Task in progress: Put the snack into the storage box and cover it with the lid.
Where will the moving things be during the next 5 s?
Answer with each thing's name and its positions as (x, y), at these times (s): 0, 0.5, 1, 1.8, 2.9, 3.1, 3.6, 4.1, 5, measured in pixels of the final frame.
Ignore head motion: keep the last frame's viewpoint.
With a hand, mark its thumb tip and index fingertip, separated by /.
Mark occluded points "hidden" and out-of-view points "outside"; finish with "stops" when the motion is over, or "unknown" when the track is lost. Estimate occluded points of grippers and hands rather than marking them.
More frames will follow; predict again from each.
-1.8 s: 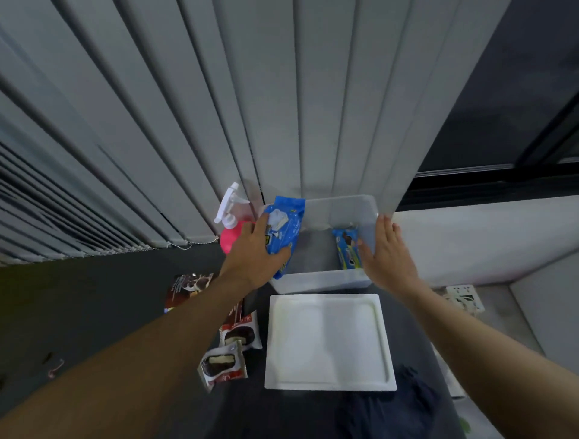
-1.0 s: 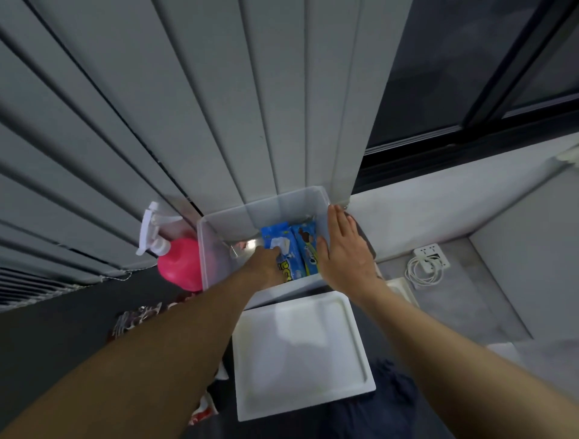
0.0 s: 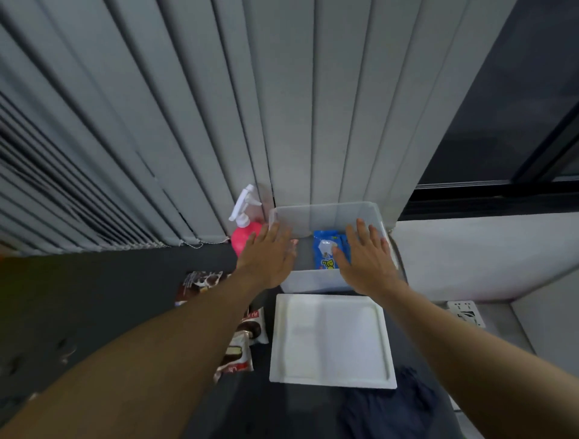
red and white choco pie packet: (252, 327) (252, 327) (252, 327) (266, 321) (306, 247) (296, 250) stops
red and white choco pie packet: (234, 355) (234, 355) (234, 355) (219, 318) (260, 270) (258, 271) (257, 259) (259, 232) (305, 272)
left hand: (293, 247)/(287, 223) (230, 286)/(223, 259) (228, 346)/(220, 311) (208, 318)/(206, 319) (251, 264)/(250, 267) (250, 263)/(250, 265) (250, 255)/(251, 256) (255, 230)/(253, 224) (295, 268)/(294, 267)
right hand: (336, 247)/(349, 224) (271, 281)/(278, 260) (249, 323)/(257, 303) (273, 311)/(272, 301) (312, 236)/(308, 231) (303, 239)/(300, 233) (311, 236)/(314, 221) (352, 239)/(377, 217) (351, 239)/(369, 219)

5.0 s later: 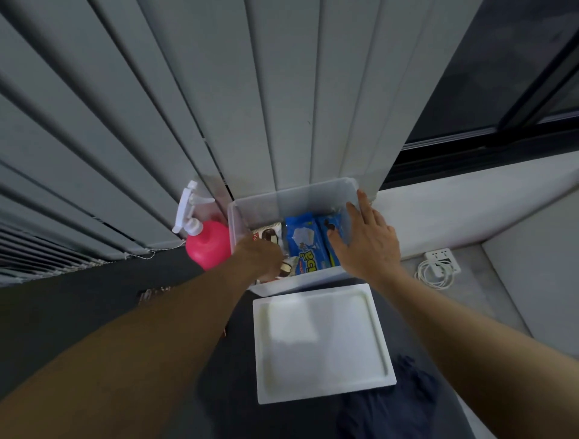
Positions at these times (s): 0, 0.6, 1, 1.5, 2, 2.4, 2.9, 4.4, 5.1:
red and white choco pie packet: (282, 269) (284, 264) (270, 267) (270, 267) (270, 267) (270, 267) (270, 267) hidden hidden
brown Koko Krunch cereal bag: (156, 295) (156, 295) (156, 295) (156, 295) (175, 319) (171, 319) (159, 316) (292, 249) (294, 255)
left hand: (270, 268)/(268, 264) (283, 265)/(276, 232) (271, 252)/(268, 220) (192, 293)/(180, 261) (148, 329)/(138, 299) (131, 347)/(135, 304) (130, 351)/(116, 310) (275, 263)/(273, 236) (274, 269)/(266, 236)
right hand: (331, 230)/(349, 200) (331, 230)/(347, 199) (331, 229)/(349, 200) (257, 278)/(267, 251) (195, 328)/(201, 299) (194, 320)/(205, 290) (193, 311)/(187, 283) (303, 265)/(302, 233) (308, 266)/(314, 239)

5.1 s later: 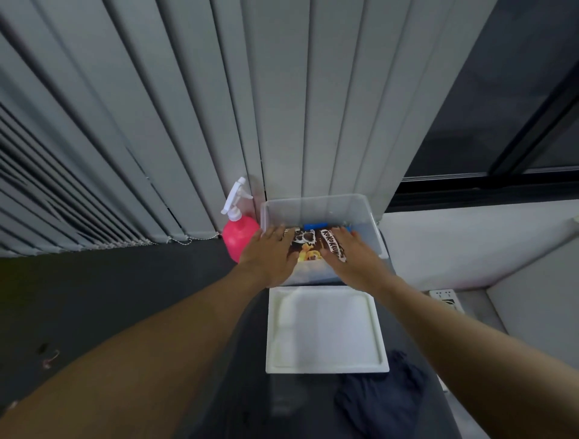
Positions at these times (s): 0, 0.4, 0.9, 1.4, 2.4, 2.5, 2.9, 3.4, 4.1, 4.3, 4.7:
white storage box lid: (325, 329) (325, 329) (323, 327) (327, 327) (324, 255) (324, 248) (316, 229) stops
left hand: (296, 249)/(292, 225) (293, 292)/(289, 265) (283, 342)/(273, 312) (277, 313)/(269, 313) (271, 239)/(263, 233) (271, 234)/(263, 228) (262, 223)/(259, 216) (277, 217)/(260, 207) (293, 220)/(265, 198) stops
right hand: (324, 248)/(330, 231) (332, 301)/(339, 271) (352, 332)/(370, 307) (371, 315)/(384, 309) (379, 235)/(371, 228) (373, 224)/(365, 224) (366, 212)/(361, 205) (349, 214)/(370, 198) (331, 219)/(349, 202) (330, 218)/(348, 201) (338, 217)/(352, 202)

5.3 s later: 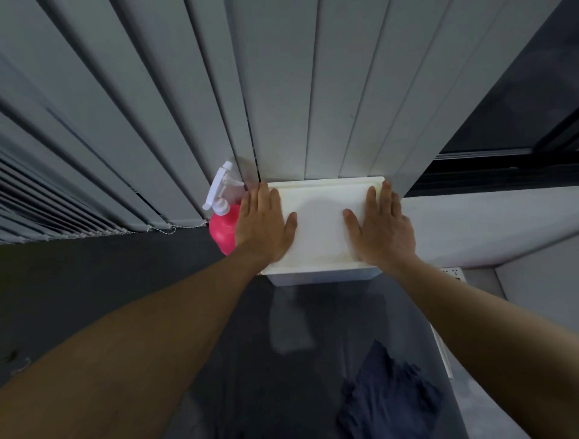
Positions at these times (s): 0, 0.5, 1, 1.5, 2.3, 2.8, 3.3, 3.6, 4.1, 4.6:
white storage box lid: (325, 224) (328, 225) (329, 225) (328, 225) (326, 224) (327, 223) (325, 210) stops
left hand: (291, 212)/(272, 189) (307, 215)/(293, 184) (312, 217)/(295, 184) (314, 220)/(297, 188) (302, 221)/(293, 193) (295, 222)/(275, 194) (290, 239)/(277, 208) (283, 257)/(277, 225) (288, 293)/(287, 256) (317, 341)/(317, 298)
right hand: (348, 210)/(376, 188) (331, 208)/(356, 184) (328, 213)/(347, 186) (325, 214)/(346, 190) (333, 222)/(343, 196) (332, 222)/(345, 194) (328, 241)/(345, 210) (334, 248)/(346, 221) (339, 279)/(346, 249) (373, 331)/(382, 302)

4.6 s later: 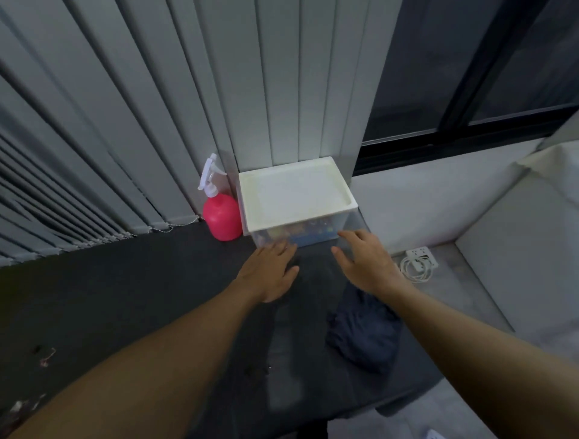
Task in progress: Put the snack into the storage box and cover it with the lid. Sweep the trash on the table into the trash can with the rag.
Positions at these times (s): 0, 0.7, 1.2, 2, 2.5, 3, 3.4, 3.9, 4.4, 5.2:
dark blue rag: (365, 328) (363, 322) (354, 322) (261, 287) (189, 313) (118, 347) (93, 361) (118, 369) stops
left hand: (297, 265)/(293, 240) (311, 337)/(306, 295) (293, 318)/(291, 284) (205, 303)/(194, 272) (113, 340)/(101, 306) (24, 397)/(10, 361) outside outside outside outside
right hand: (335, 249)/(340, 232) (342, 336)/(352, 304) (351, 312)/(343, 310) (260, 274)/(252, 273) (184, 302)/(172, 305) (105, 332)/(85, 345) (81, 349)/(68, 363) (109, 361)/(107, 365) (70, 347)/(73, 319) (70, 355)/(74, 322)

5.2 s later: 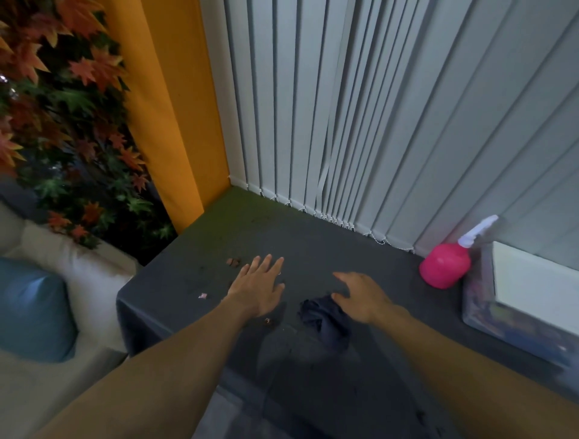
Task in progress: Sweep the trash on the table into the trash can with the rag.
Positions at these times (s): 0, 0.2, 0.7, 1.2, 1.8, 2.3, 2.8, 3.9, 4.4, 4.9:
black round trash can: (123, 405) (123, 405) (123, 405) (123, 405) (123, 405) (129, 418) (138, 417) (63, 418) (113, 436) (166, 416)
left hand: (282, 281)/(280, 253) (268, 286)/(264, 258) (186, 319)/(178, 292) (71, 368)/(65, 341) (96, 424)/(85, 413) outside outside outside outside outside/(108, 430)
right hand: (333, 294)/(336, 272) (320, 289)/(321, 267) (227, 298)/(233, 272) (109, 341)/(120, 317) (132, 398)/(139, 380) (156, 406)/(162, 394) (157, 408)/(163, 390) (110, 382)/(121, 355) (140, 357)/(154, 330) (257, 335)/(269, 317)

